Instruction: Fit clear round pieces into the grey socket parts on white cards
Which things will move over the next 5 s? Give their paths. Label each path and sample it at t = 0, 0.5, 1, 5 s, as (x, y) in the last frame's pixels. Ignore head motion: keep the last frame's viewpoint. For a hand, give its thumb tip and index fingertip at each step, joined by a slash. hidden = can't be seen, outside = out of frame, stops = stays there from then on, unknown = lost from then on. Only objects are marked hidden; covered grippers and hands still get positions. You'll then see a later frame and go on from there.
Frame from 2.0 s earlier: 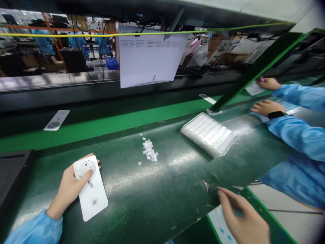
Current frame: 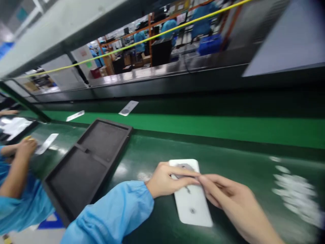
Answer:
white card with round grey socket: (190, 193) (204, 190) (203, 190) (199, 177)
left hand: (201, 184)/(200, 176) (197, 180)/(201, 176) (195, 178)/(201, 178) unknown
right hand: (197, 179)/(195, 183) (198, 179)/(197, 184) (195, 180)/(195, 183) (184, 185)/(182, 182)

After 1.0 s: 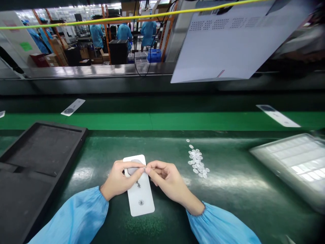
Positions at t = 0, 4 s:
white card with round grey socket: (139, 186) (140, 172)
right hand: (143, 173)/(145, 174) (136, 180)/(137, 176)

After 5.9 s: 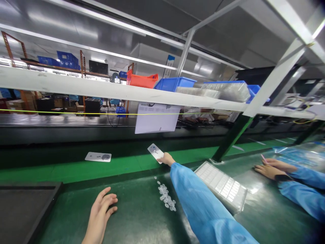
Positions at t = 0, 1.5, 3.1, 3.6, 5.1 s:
white card with round grey socket: (156, 153) (129, 234) (135, 237) (130, 243) (130, 243)
clear round piece: hidden hidden hidden (173, 211) (137, 223)
left hand: (113, 195)/(110, 189) (127, 220)/(128, 213) (124, 215)/(123, 208) (125, 215)/(121, 208) (139, 229)/(136, 213)
right hand: (156, 155)/(159, 155) (132, 224)/(124, 218) unknown

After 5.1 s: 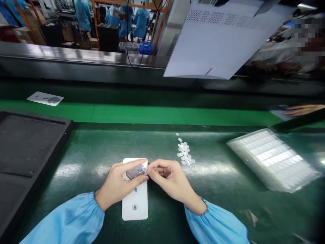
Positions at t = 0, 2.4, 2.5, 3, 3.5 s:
white card with round grey socket: (135, 190) (130, 167) (136, 150) (146, 106) (146, 106)
right hand: (144, 172)/(145, 175) (139, 182)/(135, 176) (142, 153)/(138, 158) (125, 156)/(126, 161) (127, 157)/(126, 164)

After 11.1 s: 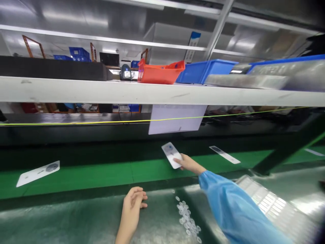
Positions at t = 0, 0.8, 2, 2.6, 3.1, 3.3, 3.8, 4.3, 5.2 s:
left hand: (143, 191)/(142, 190) (143, 199)/(144, 201) (145, 200)/(142, 212) (145, 207)/(144, 212) (146, 205)/(144, 210) (146, 204)/(145, 207) (148, 202)/(146, 198) (148, 202)/(146, 198) (151, 206)/(136, 183)

